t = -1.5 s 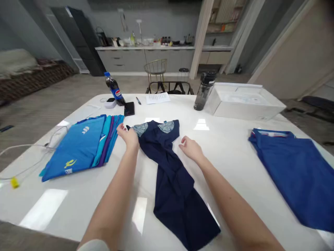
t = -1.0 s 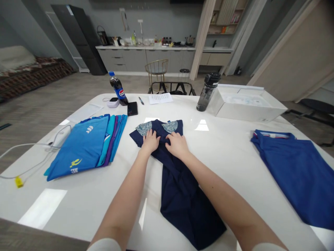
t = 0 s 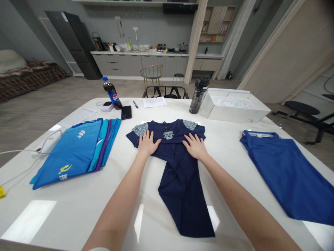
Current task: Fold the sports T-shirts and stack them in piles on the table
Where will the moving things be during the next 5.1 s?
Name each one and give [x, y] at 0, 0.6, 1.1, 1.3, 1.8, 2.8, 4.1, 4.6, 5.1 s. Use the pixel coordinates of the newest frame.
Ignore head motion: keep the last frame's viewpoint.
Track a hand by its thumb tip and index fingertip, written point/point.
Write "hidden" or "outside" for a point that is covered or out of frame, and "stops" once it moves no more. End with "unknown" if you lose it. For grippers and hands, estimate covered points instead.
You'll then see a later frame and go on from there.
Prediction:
navy T-shirt with patterned shoulders: [180, 167] [181, 153] [182, 151] [179, 156] [172, 163] [179, 174] [178, 162] [176, 165] [167, 160]
right hand: [183, 141]/[185, 135] [182, 132]/[187, 125] [191, 149]/[188, 149] [193, 183]/[190, 181] [207, 205]/[205, 206] [190, 157]/[188, 147] [208, 126]/[209, 123] [204, 125]/[207, 126] [182, 107]/[185, 109]

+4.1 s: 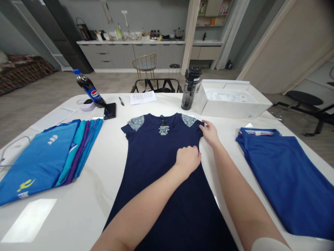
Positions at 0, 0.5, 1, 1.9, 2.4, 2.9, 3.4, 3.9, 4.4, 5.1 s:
navy T-shirt with patterned shoulders: [165, 167] [165, 170] [151, 168] [154, 188] [153, 188] [147, 203] [145, 189] [143, 194] [144, 196] [146, 189]
left hand: [199, 153]/[194, 153] [200, 162]/[200, 163] [174, 153]/[173, 160] [161, 185]/[170, 174] [163, 192]/[166, 187] [150, 194]/[155, 194] [131, 245]/[147, 248] outside outside outside
right hand: [200, 125]/[201, 121] [196, 123]/[200, 124] [170, 105]/[173, 106] [172, 144]/[172, 138] [178, 184]/[185, 182] outside outside outside outside/[180, 250] outside

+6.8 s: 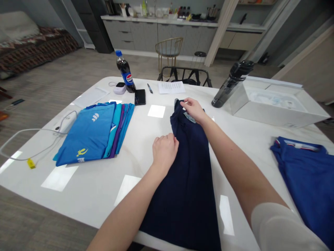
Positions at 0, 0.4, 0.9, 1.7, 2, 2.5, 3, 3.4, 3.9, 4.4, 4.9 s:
navy T-shirt with patterned shoulders: [188, 167] [195, 170] [195, 171] [196, 175] [198, 186] [200, 181] [198, 178] [202, 173] [194, 137] [194, 129] [194, 129]
left hand: [174, 139]/[173, 141] [193, 156]/[191, 151] [181, 183]/[177, 176] [155, 216]/[154, 216] outside/[178, 248] [168, 227]/[186, 232] [173, 236]/[179, 235] [184, 209]/[187, 206] [189, 128]/[186, 122] [188, 109]/[188, 101] [194, 124]/[194, 117]
right hand: [180, 102]/[183, 104] [207, 119]/[207, 119] [202, 134]/[197, 129] [181, 182]/[178, 181] [197, 197]/[190, 195] [217, 227]/[206, 223] [217, 237]/[213, 237] [229, 223]/[224, 222] [205, 128]/[206, 133] [208, 116]/[210, 114] [196, 123]/[196, 117]

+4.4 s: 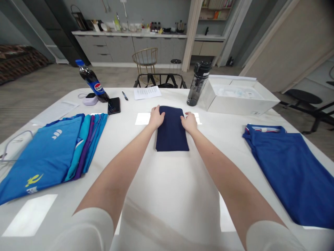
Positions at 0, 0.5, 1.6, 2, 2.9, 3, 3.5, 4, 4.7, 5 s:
navy T-shirt with patterned shoulders: [172, 130] [172, 130] [171, 134] [170, 167] [170, 160] [170, 160] [171, 167] outside outside outside
left hand: [163, 112]/[162, 104] [170, 125]/[171, 119] [158, 154]/[159, 146] [155, 194]/[158, 191] [164, 135]/[157, 128] [164, 134]/[157, 130] [169, 140]/[167, 136] [316, 203]/[294, 186] [329, 140]/[313, 131] [248, 158]/[251, 153]
right hand: [183, 115]/[185, 113] [173, 124]/[172, 118] [184, 151]/[186, 154] [187, 194]/[197, 196] [182, 134]/[187, 135] [180, 135]/[185, 137] [187, 141]/[187, 140] outside outside [276, 160]/[272, 154]

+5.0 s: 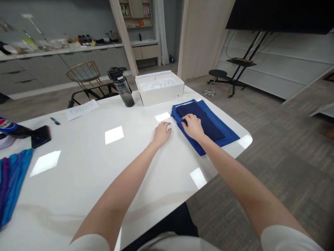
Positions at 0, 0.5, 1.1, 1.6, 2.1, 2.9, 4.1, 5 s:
navy T-shirt with patterned shoulders: [202, 123] [209, 120] stops
blue gradient marathon T-shirt: [2, 178] [2, 178] outside outside outside [99, 161] [96, 167] [81, 173]
left hand: [170, 130]/[172, 125] [89, 161]/[93, 158] outside outside [42, 159]/[50, 156] [103, 145]/[105, 143] [51, 153]/[50, 146] [65, 158]/[72, 156]
right hand: [183, 123]/[181, 120] [108, 155]/[107, 155] [56, 174]/[62, 169] [54, 180]/[61, 176] [78, 150]/[87, 148] [116, 155]/[117, 148] [121, 139]/[123, 136] [102, 146]/[106, 141]

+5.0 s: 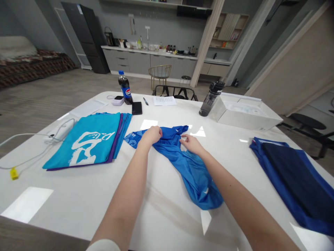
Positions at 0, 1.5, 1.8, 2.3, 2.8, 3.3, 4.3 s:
blue gradient marathon T-shirt: [183, 160] [183, 158] [187, 149] [188, 151] [186, 150] [186, 152] [192, 152]
left hand: [157, 135]/[161, 137] [159, 132]/[156, 128] [165, 135]/[158, 128] [167, 133]/[163, 128] [168, 120]/[166, 116] [170, 117]/[168, 112] [178, 150]/[182, 148]
right hand: [180, 140]/[181, 137] [177, 129]/[177, 131] [224, 142]/[225, 146] [196, 132]/[193, 130] [192, 123]/[192, 119] [191, 120]/[194, 116] [205, 163]/[206, 164]

